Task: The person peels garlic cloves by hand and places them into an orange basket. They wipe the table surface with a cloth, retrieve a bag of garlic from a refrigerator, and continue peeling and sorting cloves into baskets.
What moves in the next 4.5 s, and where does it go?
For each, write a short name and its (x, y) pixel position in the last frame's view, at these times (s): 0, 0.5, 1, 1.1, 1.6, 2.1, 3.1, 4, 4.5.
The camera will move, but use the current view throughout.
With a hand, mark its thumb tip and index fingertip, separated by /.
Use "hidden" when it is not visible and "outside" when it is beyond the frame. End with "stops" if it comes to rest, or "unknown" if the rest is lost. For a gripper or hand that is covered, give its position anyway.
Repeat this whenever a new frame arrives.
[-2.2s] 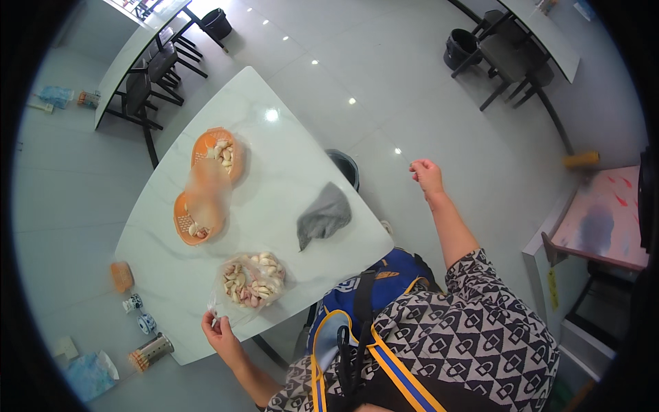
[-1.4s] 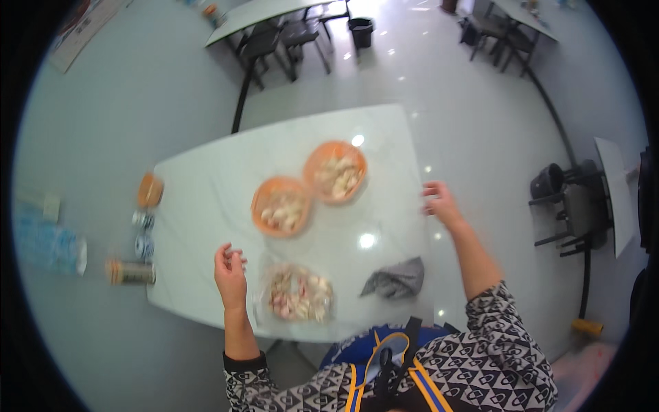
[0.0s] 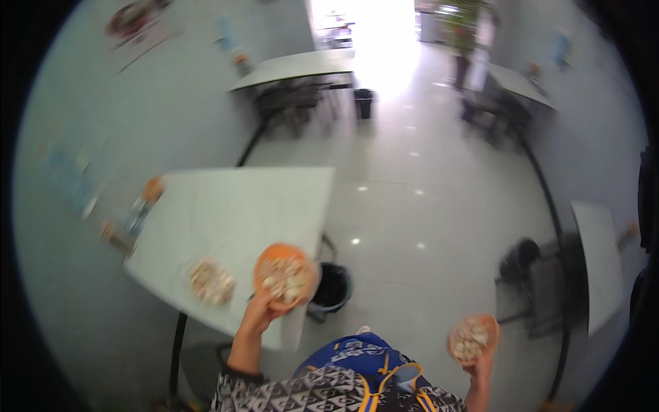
orange basket of garlic cloves: (474, 340) (510, 204) (513, 163) (506, 140) (471, 81) (488, 75) (510, 65) (524, 66) (524, 66)
orange basket of garlic cloves: (285, 276) (371, 158) (409, 104) (408, 98) (402, 75) (426, 55) (453, 47) (479, 47) (479, 45)
white paper tissue: hidden hidden hidden hidden (547, 62) (547, 62) (547, 62) (547, 62) (545, 89)
left hand: (274, 295)/(281, 290) (361, 176)/(362, 177) (402, 114)/(402, 117) (401, 108)/(402, 111) (400, 83)/(398, 86) (422, 58)/(422, 62) (448, 47)/(447, 50) (476, 48)/(475, 52) (474, 44)/(474, 47)
right hand: (474, 353)/(476, 344) (510, 228)/(510, 227) (516, 185)/(516, 185) (510, 160)/(510, 160) (476, 98)/(476, 99) (492, 91)/(494, 95) (516, 82)/(516, 84) (545, 62)/(548, 64) (546, 90)/(547, 91)

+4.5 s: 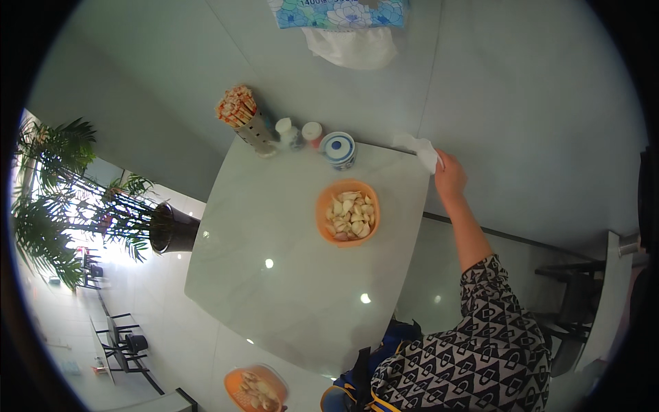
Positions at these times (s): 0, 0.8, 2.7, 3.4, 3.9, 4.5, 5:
orange basket of garlic cloves: (256, 390) (259, 398) outside outside outside outside outside
white paper tissue: (420, 149) (416, 169) (353, 399) (288, 408) hidden hidden hidden
left hand: (265, 408)/(268, 399) outside/(270, 408) outside outside outside outside outside
right hand: (436, 162)/(436, 155) (410, 186)/(417, 170) (353, 389)/(347, 390) (275, 399)/(267, 394) outside (296, 343)/(310, 340) (328, 354)/(327, 355)

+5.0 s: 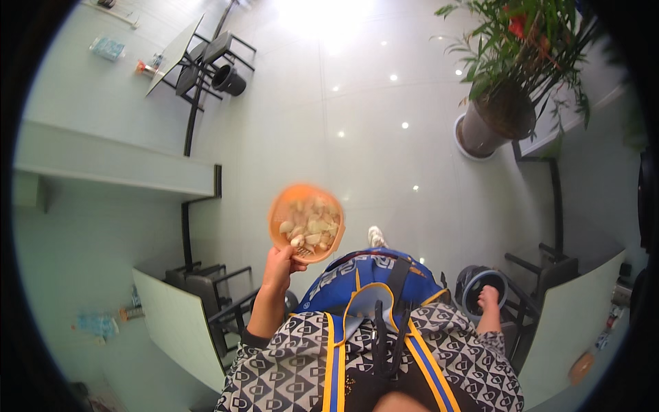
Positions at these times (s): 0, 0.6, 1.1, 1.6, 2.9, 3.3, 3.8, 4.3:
orange basket of garlic cloves: (307, 222) outside outside outside outside (597, 44) (611, 95) (615, 85)
left hand: (294, 248)/(299, 246) (408, 41)/(408, 46) (442, 10)/(440, 15) outside outside (550, 6)/(547, 8) (557, 12)/(556, 14) (554, 9)/(553, 11)
right hand: (483, 288)/(480, 288) (517, 164)/(515, 165) (507, 48)/(504, 48) (538, 71)/(538, 74) outside/(548, 7) (589, 58)/(590, 64) (605, 107)/(603, 111) (597, 88)/(606, 96)

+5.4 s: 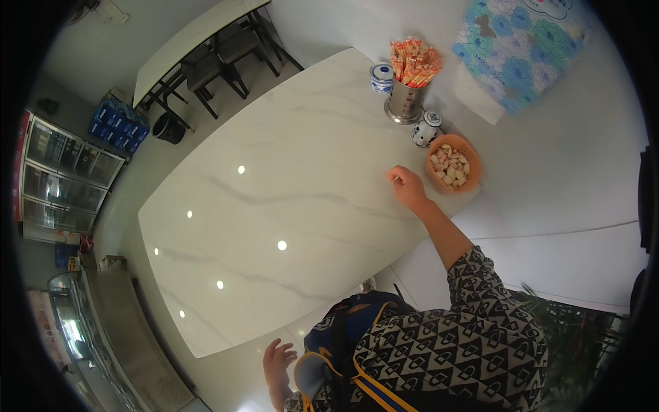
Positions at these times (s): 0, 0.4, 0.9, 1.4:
left hand: (281, 347)/(279, 340) (292, 358)/(289, 351) (295, 357)/(291, 351) (304, 369)/(300, 363)
right hand: (394, 182)/(388, 169) (384, 176)/(395, 155) (386, 169)/(401, 151) (401, 159)/(399, 143)

